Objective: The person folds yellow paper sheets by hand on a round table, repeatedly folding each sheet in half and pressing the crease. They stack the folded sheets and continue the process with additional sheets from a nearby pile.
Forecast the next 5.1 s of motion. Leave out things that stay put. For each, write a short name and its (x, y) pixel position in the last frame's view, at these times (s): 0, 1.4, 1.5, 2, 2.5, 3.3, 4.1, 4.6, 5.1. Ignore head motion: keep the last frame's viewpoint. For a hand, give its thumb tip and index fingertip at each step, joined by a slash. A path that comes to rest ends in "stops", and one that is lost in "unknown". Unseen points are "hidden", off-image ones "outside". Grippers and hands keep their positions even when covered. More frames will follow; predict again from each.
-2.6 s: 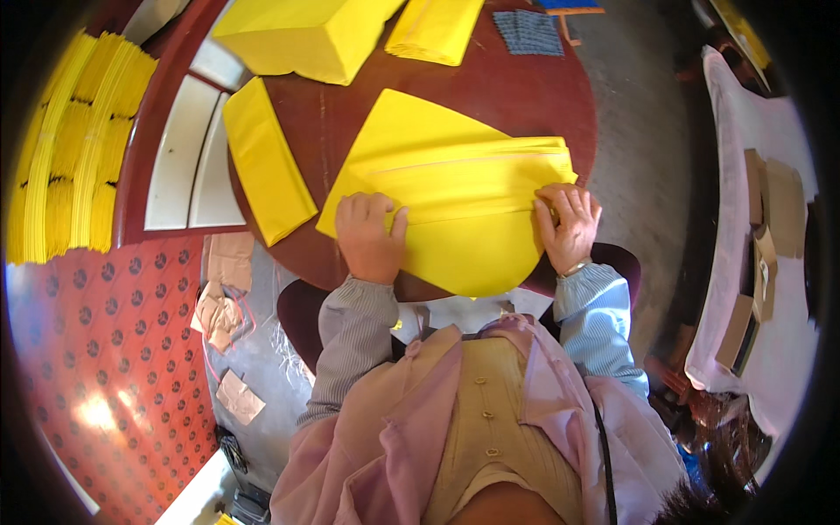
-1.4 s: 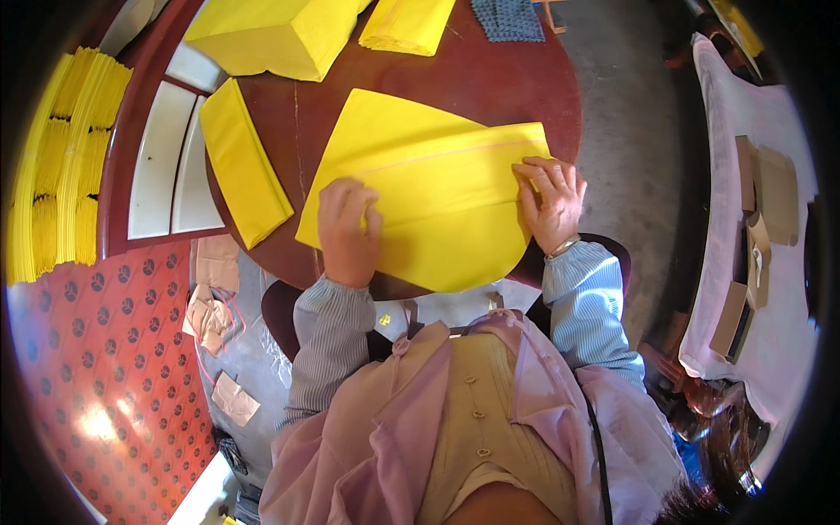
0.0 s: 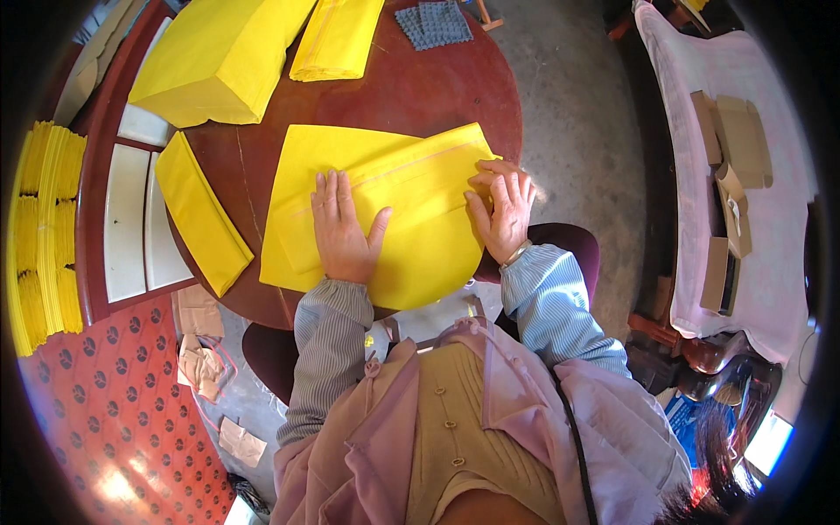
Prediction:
folded yellow paper with red stripe: (391, 190) (381, 192) (364, 194) (378, 189) (387, 203) (211, 204) (209, 208) (207, 207) (199, 215)
left hand: (384, 210)/(342, 173) (351, 227)/(299, 194) (354, 221)/(297, 191) (350, 236)/(307, 219) (353, 214)/(356, 194) (191, 177)/(190, 174) (194, 179)/(169, 173) (232, 173)/(197, 160) (254, 275)/(203, 267)
right hand: (474, 196)/(478, 180) (448, 172)/(446, 132) (457, 157)/(445, 126) (456, 121)/(462, 108) (460, 128)/(441, 118) (238, 230)/(241, 229) (245, 229)/(252, 226) (253, 227)/(266, 221) (271, 251)/(248, 221)

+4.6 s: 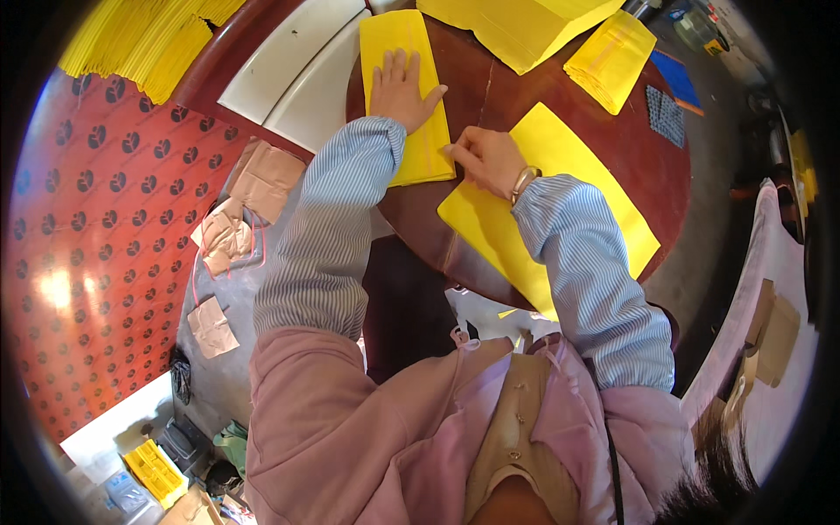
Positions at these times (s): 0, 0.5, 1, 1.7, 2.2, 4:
thin layer of flat yellow sheets: (558, 190) (558, 190) (558, 204) (556, 213) (561, 198) (583, 180)
left hand: (443, 88)/(413, 51) (407, 192)/(358, 146) (430, 185)/(392, 132) (503, 245)/(508, 201) (523, 252)/(518, 203) (511, 235)/(516, 213)
right hand: (449, 151)/(460, 155) (449, 184)/(450, 142) (475, 195)/(481, 151) (588, 296)/(582, 305) (609, 266)/(616, 254) (655, 239)/(643, 230)

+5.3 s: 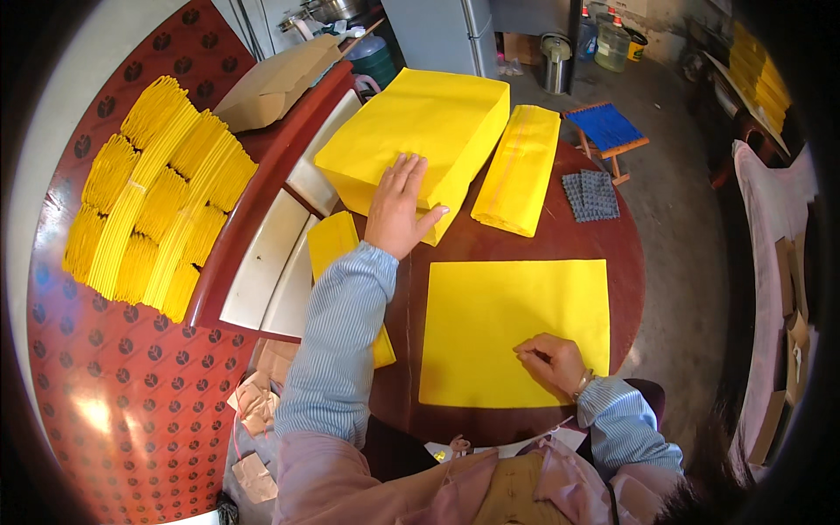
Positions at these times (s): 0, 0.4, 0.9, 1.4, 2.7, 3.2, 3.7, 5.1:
thick batch of yellow sheets: (413, 129) (413, 125) (420, 125) (418, 126) (420, 124) (433, 124) (432, 124) (421, 122)
left hand: (440, 206)/(421, 159) (436, 206)/(422, 175) (427, 197)/(412, 176) (434, 212)/(421, 179) (416, 190)/(399, 185) (405, 190)/(385, 192) (404, 186)/(385, 195) (414, 189)/(412, 167)
right hand: (523, 355)/(521, 350) (528, 360)/(524, 351) (527, 360)/(522, 352) (528, 360)/(522, 350) (445, 219)/(439, 197) (432, 231)/(435, 202) (435, 210)/(427, 199) (452, 184)/(455, 169)

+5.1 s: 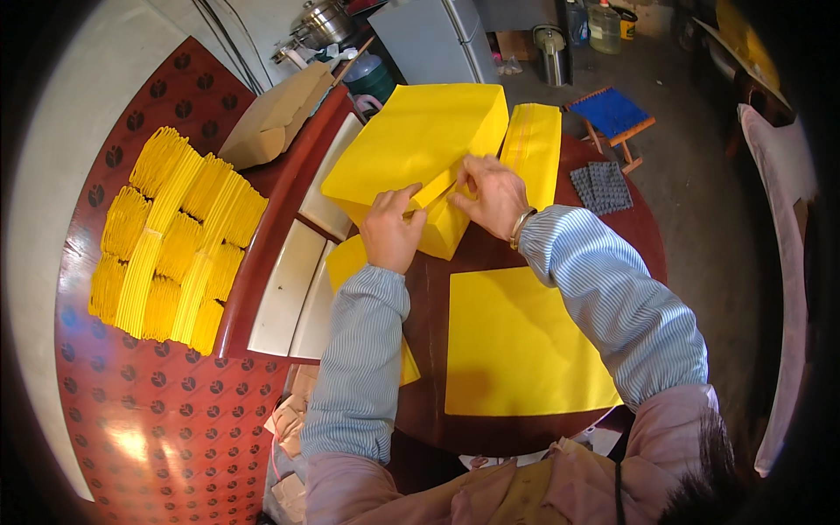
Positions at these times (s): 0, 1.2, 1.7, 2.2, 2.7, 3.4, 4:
thick batch of yellow sheets: (417, 139) (378, 116) (392, 236) (572, 423) (550, 342) (545, 349) (549, 333)
left hand: (421, 207)/(415, 185) (313, 175)/(310, 143) (191, 271)/(186, 240) (430, 402)/(441, 376) (455, 283)/(461, 282) (470, 298)/(470, 284) (496, 288)/(474, 257)
right hand: (458, 196)/(459, 181) (457, 43)/(448, 35) (650, 33)/(615, 2) (704, 353)/(697, 336) (630, 264)/(623, 260) (626, 312)/(632, 289) (622, 282)/(637, 265)

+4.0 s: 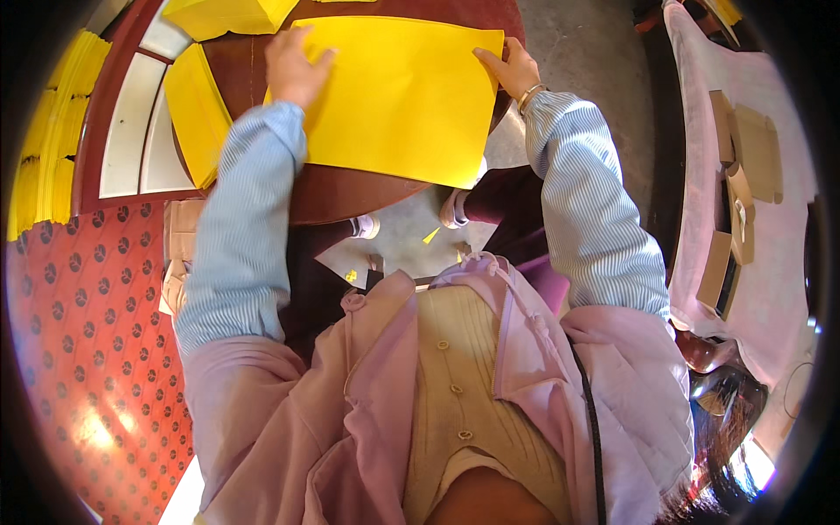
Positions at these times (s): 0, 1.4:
thick batch of yellow sheets: (391, 97) (373, 82)
left hand: (326, 53)/(304, 29) (366, 81)/(354, 45)
right hand: (474, 47)/(496, 41) outside

